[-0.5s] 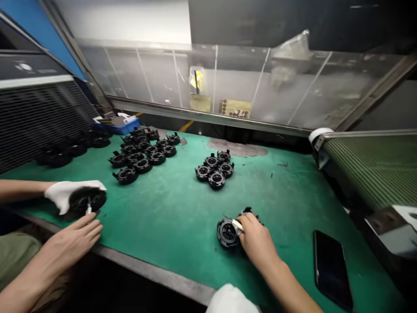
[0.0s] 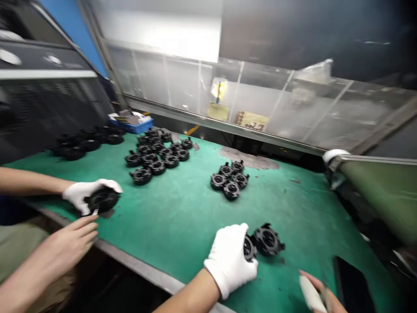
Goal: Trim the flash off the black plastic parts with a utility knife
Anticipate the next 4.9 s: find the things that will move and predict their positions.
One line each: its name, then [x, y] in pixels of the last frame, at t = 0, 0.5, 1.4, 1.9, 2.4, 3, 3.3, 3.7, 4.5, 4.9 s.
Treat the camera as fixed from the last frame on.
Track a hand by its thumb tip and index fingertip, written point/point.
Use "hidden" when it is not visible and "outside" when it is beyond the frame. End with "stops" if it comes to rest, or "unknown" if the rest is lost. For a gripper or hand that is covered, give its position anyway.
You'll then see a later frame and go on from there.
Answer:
utility knife: [324, 294] [310, 265] [291, 309] [302, 284] [269, 270] [268, 270] [300, 242] [278, 263] [266, 242] [276, 275]
round black plastic part: [246, 249] [174, 169] stops
round black plastic part: [267, 241] [267, 241] [266, 277] [249, 261] [248, 260] [248, 260] [249, 263] [237, 252] [235, 253] [238, 268]
left hand: [249, 257]/[244, 224] [218, 220]/[214, 203] [274, 297]/[267, 251] [234, 264]/[247, 238] [267, 284]/[250, 235] [265, 284]/[250, 236] [264, 289]/[255, 239] [237, 262]/[230, 218] [247, 275]/[237, 233] [246, 294]/[245, 243]
right hand: [304, 290]/[297, 272] [296, 271]/[288, 252] outside/[292, 302] [322, 308]/[306, 286] [287, 281]/[272, 264] [286, 286]/[271, 269] [313, 261]/[301, 248] [293, 281]/[278, 266] [287, 262]/[276, 248] [294, 301]/[278, 279]

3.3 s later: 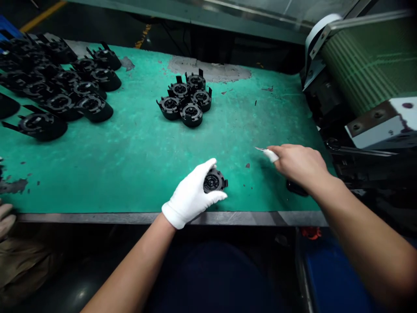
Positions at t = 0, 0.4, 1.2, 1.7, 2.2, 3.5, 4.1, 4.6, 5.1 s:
utility knife: [263, 150] [242, 173] [230, 160] [239, 183] [219, 189] [219, 190] [215, 192] [215, 186] [214, 190]
round black plastic part: [213, 182] [198, 177] [198, 178] [201, 189] [205, 188] stops
left hand: [227, 197]/[218, 160] [197, 186]/[185, 148] [209, 192]/[197, 160] [209, 206]/[207, 166] [223, 204]/[204, 167] [222, 196]/[207, 167] [216, 213]/[200, 157] [222, 197]/[202, 164] [220, 200]/[199, 167]
right hand: [272, 162]/[263, 156] [253, 183]/[242, 175] [249, 170]/[240, 162] [253, 196]/[241, 185] [239, 198]/[222, 186] [235, 199]/[224, 190] [228, 195]/[220, 193] [231, 192]/[219, 187] [231, 195]/[218, 190]

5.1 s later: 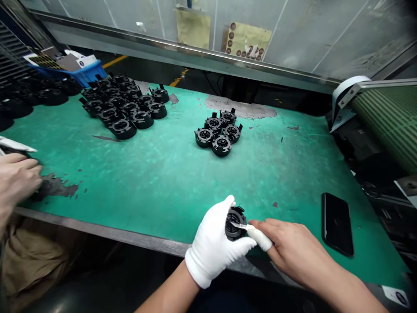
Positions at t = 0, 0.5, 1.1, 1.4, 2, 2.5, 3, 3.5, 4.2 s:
utility knife: [243, 226] [247, 228] [246, 225] [245, 228] [248, 227] [248, 231] [247, 226] [265, 219] [259, 216]
left hand: [252, 241]/[230, 198] [250, 240]/[231, 200] [252, 243]/[234, 201] [253, 243]/[235, 201] [253, 244]/[235, 200] [253, 242]/[235, 201] [254, 245]/[236, 202] [249, 240]/[239, 238] [246, 236]/[235, 235]
right hand: [264, 236]/[247, 226] [264, 243]/[257, 247] [264, 241]/[259, 245] [266, 242]/[262, 247] [269, 241]/[267, 246] [275, 245]/[269, 250] [276, 241]/[269, 245] [283, 232]/[271, 231] [278, 228]/[262, 219]

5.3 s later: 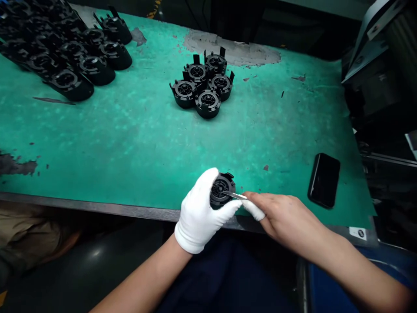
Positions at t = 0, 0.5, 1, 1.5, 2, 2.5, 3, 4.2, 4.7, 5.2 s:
utility knife: [237, 196] [232, 196] [236, 193] [241, 189] [242, 205] [238, 198] [234, 170] [231, 203] [233, 192] [236, 185]
left hand: [237, 203]/[215, 172] [238, 204]/[216, 173] [228, 227]/[210, 191] [236, 211]/[223, 167] [241, 213]/[224, 172] [242, 209]/[223, 173] [226, 228]/[209, 195] [240, 212]/[217, 178] [242, 213]/[219, 180] [238, 204]/[219, 180]

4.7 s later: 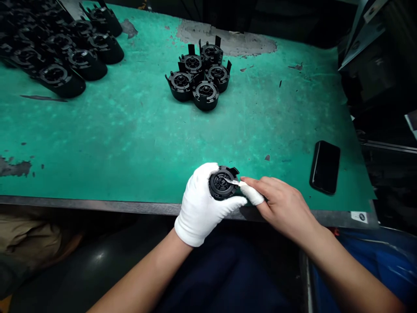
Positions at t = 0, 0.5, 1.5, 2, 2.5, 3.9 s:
utility knife: [235, 183] [238, 176] [242, 188] [235, 179] [236, 182] [233, 197]
left hand: [245, 201]/[221, 170] [241, 193]/[221, 170] [237, 202]/[221, 166] [234, 201]/[221, 162] [234, 204]/[217, 155] [235, 205]/[212, 166]
right hand: [251, 192]/[242, 181] [251, 184]/[243, 175] [261, 192]/[249, 184] [256, 182]/[241, 174] [253, 181]/[241, 177] [255, 212]/[235, 198]

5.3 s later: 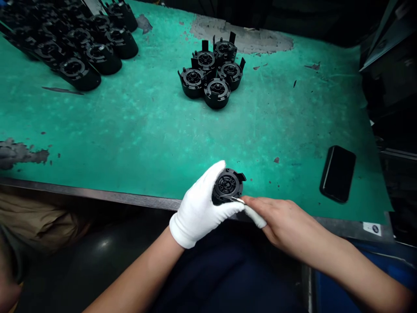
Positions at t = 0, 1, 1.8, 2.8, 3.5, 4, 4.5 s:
utility knife: [236, 199] [245, 203] [235, 179] [233, 181] [234, 177] [242, 189] [238, 193]
round black plastic part: [227, 186] [229, 186] [217, 182] [222, 183] [223, 184] [218, 183] [224, 182]
left hand: [242, 207]/[224, 164] [236, 202]/[224, 161] [228, 194]/[213, 156] [233, 191]/[215, 160] [234, 191]/[216, 162] [225, 195]/[218, 158] [232, 201]/[232, 158]
right hand: [265, 218]/[240, 201] [266, 219]/[246, 205] [259, 188]/[242, 176] [250, 192]/[241, 179] [253, 191]/[242, 176] [263, 204]/[245, 190] [262, 205]/[239, 191]

